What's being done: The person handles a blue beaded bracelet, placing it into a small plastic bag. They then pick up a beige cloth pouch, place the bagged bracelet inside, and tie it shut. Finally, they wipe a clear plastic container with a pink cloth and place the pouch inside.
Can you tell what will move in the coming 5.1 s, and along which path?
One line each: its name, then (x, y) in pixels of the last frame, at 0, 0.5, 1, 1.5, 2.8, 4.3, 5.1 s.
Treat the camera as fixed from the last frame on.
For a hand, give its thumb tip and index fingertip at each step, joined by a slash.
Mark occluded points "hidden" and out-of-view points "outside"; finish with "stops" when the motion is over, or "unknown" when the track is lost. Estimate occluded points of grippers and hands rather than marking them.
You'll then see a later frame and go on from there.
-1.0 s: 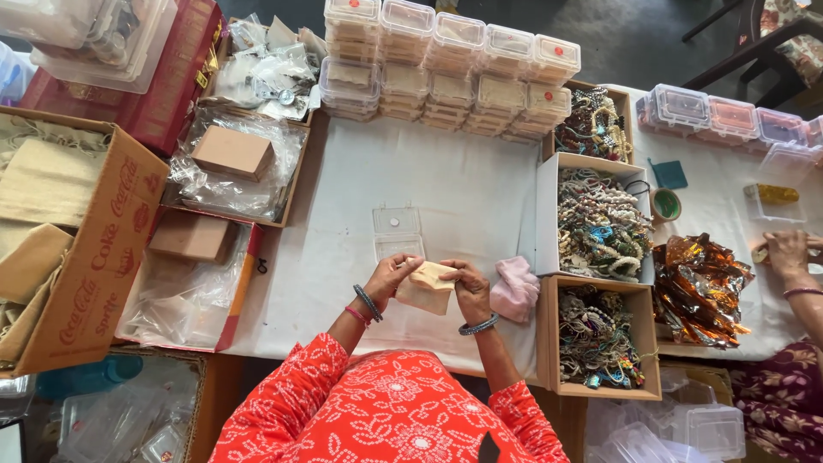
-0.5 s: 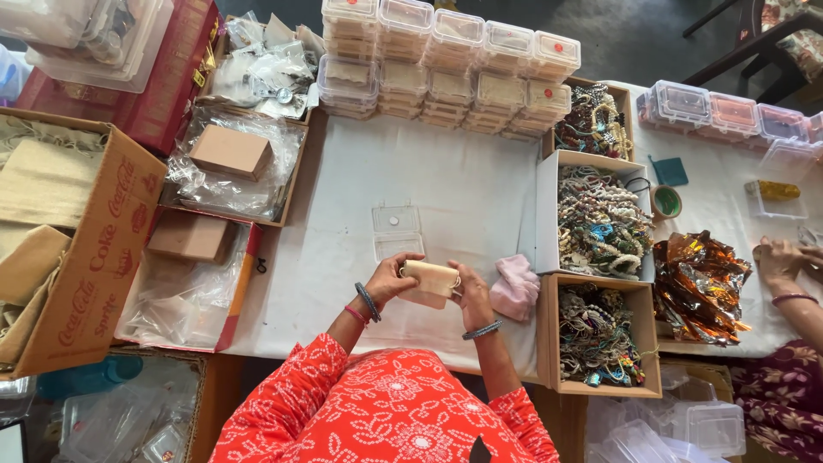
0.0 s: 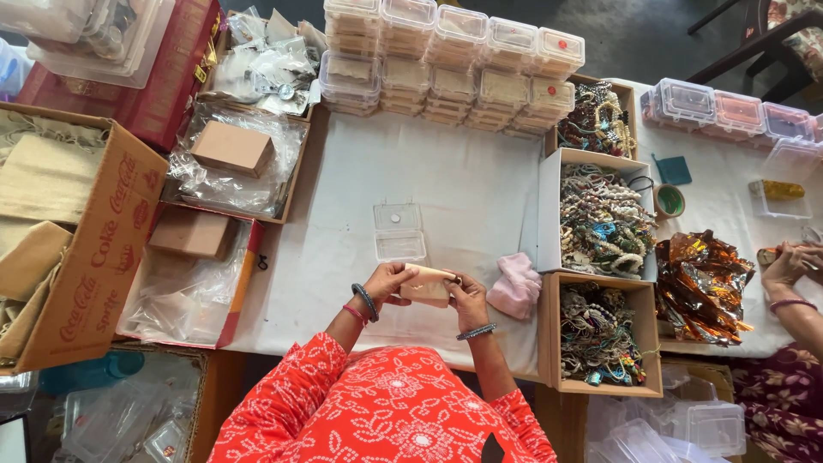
beige cloth pouch: (427, 286) (423, 287) (415, 281) (395, 245) stops
left hand: (416, 269)/(418, 273) (409, 278)/(411, 274) (402, 279)/(401, 270) (371, 268)/(372, 241) (391, 275)/(389, 255) (382, 287)/(393, 255) (371, 281)/(382, 256)
right hand: (448, 280)/(445, 271) (437, 287)/(435, 281) (431, 284)/(430, 273) (411, 242)/(409, 233) (408, 258)/(403, 241) (414, 264)/(405, 255) (413, 227)/(412, 211)

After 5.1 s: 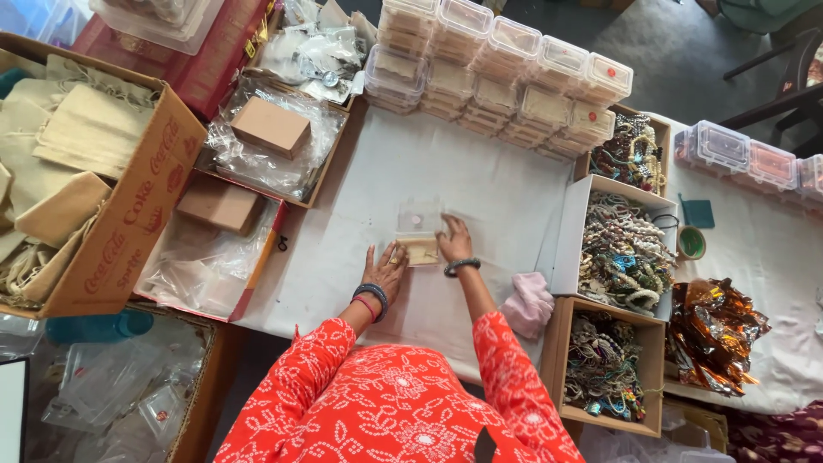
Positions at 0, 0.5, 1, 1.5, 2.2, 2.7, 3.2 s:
beige cloth pouch: (418, 250) (420, 253) (418, 254) (417, 251) (417, 254) (434, 246) (446, 241)
clear plastic container with red sticker: (418, 239) (420, 249) (418, 252) (417, 251) (417, 253) (434, 246) (446, 241)
pink cloth: (529, 305) (529, 305) (529, 305) (529, 305) (529, 305) (529, 305) (524, 287)
left hand: (392, 278)/(406, 255) (389, 285)/(401, 260) (398, 279)/(397, 252) (400, 275)/(398, 249) (399, 264)/(402, 249) (419, 268)/(414, 242) (426, 281)/(431, 246)
right hand: (439, 231)/(441, 214) (441, 243)/(440, 242) (435, 257)/(439, 243) (429, 262)/(439, 238) (428, 265)/(439, 241) (443, 269)/(455, 259) (514, 301)/(514, 283)

